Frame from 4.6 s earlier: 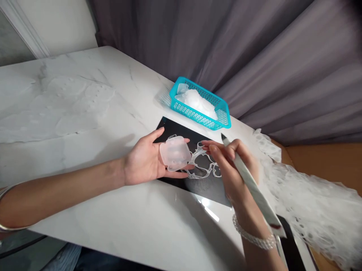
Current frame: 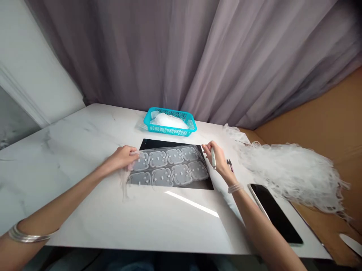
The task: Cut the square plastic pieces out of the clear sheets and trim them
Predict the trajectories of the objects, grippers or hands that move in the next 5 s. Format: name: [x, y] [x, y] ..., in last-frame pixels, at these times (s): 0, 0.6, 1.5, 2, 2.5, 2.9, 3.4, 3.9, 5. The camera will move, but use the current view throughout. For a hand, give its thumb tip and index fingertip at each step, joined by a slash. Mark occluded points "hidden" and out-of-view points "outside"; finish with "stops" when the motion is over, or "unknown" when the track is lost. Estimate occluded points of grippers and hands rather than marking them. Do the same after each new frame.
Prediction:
white craft knife: [213, 157] [203, 155] [192, 165] [194, 165] [240, 154] [226, 154] [213, 161] [210, 158] [224, 159]
clear plastic sheet of molded squares: [164, 167] [162, 174] [158, 178] [157, 178] [163, 173] [162, 171] [164, 169] [169, 166] [169, 166]
square translucent plastic piece: hidden hidden hidden hidden [211, 143] [181, 160] [179, 151] stops
left hand: [141, 154]/[137, 158] [177, 161]/[182, 155] [176, 161]/[181, 154] [176, 161]/[181, 152] [181, 152]/[184, 150] [186, 155]/[188, 157] [182, 145]/[180, 146] [175, 141]/[181, 141] [172, 139]/[185, 144]
right hand: [204, 142]/[208, 148] [187, 150]/[188, 154] [184, 154]/[184, 159] [188, 152]/[184, 148] [222, 140]/[221, 137] [209, 139]/[204, 151] [206, 151]/[210, 155] [190, 151]/[201, 154] [208, 140]/[214, 150]

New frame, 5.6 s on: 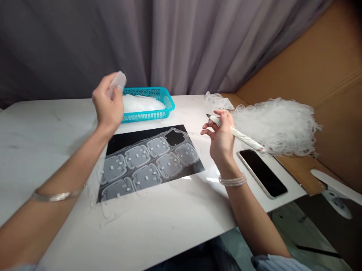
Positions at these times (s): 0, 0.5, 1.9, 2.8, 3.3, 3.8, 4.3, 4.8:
white craft knife: [238, 133] [212, 144] [192, 167] [260, 136] [214, 139] [216, 138] [206, 151] [214, 146]
clear plastic sheet of molded squares: [144, 167] [149, 162] [137, 162] [141, 162] [134, 162] [145, 169] [144, 174] [144, 174]
square translucent plastic piece: hidden hidden hidden [214, 129] [169, 158] [159, 145] [164, 148] [174, 143]
left hand: [131, 93]/[126, 79] [176, 169]/[181, 156] [175, 168]/[178, 155] [174, 163]/[178, 154] [178, 152]/[178, 150] [159, 137]/[161, 134] [156, 137]/[167, 134] [155, 140]/[162, 135]
right hand: [221, 111]/[217, 113] [190, 134]/[193, 136] [180, 156]/[178, 160] [234, 124]/[232, 120] [193, 128]/[198, 143] [198, 136]/[210, 137] [177, 147]/[192, 146] [187, 140]/[202, 142]

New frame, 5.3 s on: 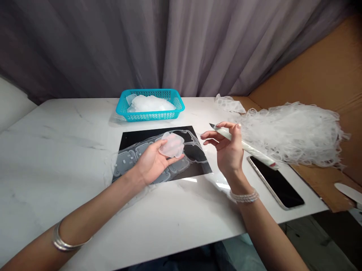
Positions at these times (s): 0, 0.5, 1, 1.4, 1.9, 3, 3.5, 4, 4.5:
white craft knife: [244, 146] [218, 150] [209, 133] [204, 145] [193, 154] [252, 137] [215, 155] [203, 140] [208, 144]
clear plastic sheet of molded squares: [150, 162] [156, 165] [155, 157] [153, 153] [147, 154] [149, 151] [147, 160] stops
square translucent plastic piece: hidden hidden hidden hidden hidden [213, 129] [174, 143] [174, 151] [172, 150]
left hand: [168, 141]/[176, 138] [168, 131]/[170, 110] [180, 145]/[183, 135] [170, 163]/[175, 152] [168, 164]/[176, 155] [166, 165]/[176, 156] [176, 127]/[184, 140] [183, 147]/[181, 143] [179, 148]/[180, 145]
right hand: [236, 123]/[219, 129] [203, 131]/[200, 134] [201, 120]/[199, 120] [184, 140]/[188, 144] [176, 149]/[178, 154] [228, 130]/[223, 129] [197, 140]/[180, 145] [182, 141]/[194, 140] [188, 144]/[199, 140]

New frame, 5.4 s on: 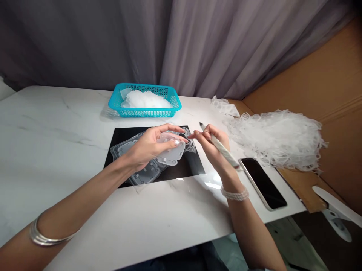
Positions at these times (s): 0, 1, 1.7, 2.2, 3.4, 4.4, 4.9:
white craft knife: [221, 147] [218, 149] [203, 163] [218, 147] [170, 138] [220, 120] [201, 153]
square translucent plastic piece: [170, 149] [175, 146] [174, 141] [153, 93] hidden hidden hidden
square translucent plastic piece: hidden hidden hidden hidden hidden [188, 121] [162, 146]
left hand: [184, 141]/[184, 132] [170, 132]/[174, 126] [166, 127]/[178, 134] [154, 102]/[154, 85] [156, 153]/[160, 141] [154, 154]/[160, 140] [165, 131]/[171, 137]
right hand: [197, 132]/[211, 141] [188, 140]/[206, 144] [179, 146]/[194, 157] [211, 126]/[200, 127] [161, 136]/[159, 141] [200, 116]/[194, 118] [174, 149]/[164, 148]

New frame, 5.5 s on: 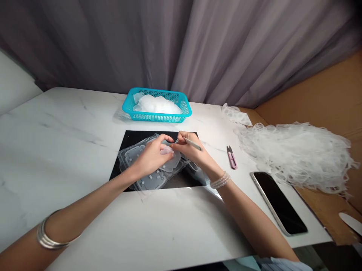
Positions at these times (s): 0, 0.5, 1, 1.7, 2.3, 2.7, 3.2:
white craft knife: [191, 142] [201, 137] [196, 136] [187, 155] [206, 158] [191, 160] [198, 162]
clear plastic sheet of molded squares: [153, 166] [158, 164] [155, 167] [155, 167] [157, 161] stops
square translucent plastic piece: [169, 154] [158, 142] [160, 140] [160, 137] hidden hidden hidden
left hand: [173, 154]/[174, 143] [159, 137]/[162, 132] [155, 133]/[162, 127] [156, 128]/[164, 131] [163, 117]/[167, 95] [152, 179]/[165, 161] [165, 190]/[171, 166]
right hand: [174, 146]/[185, 143] [196, 132]/[202, 132] [171, 138]/[186, 136] [167, 138]/[180, 142] [196, 148]/[207, 151] [191, 154]/[190, 154] [202, 156]/[198, 157]

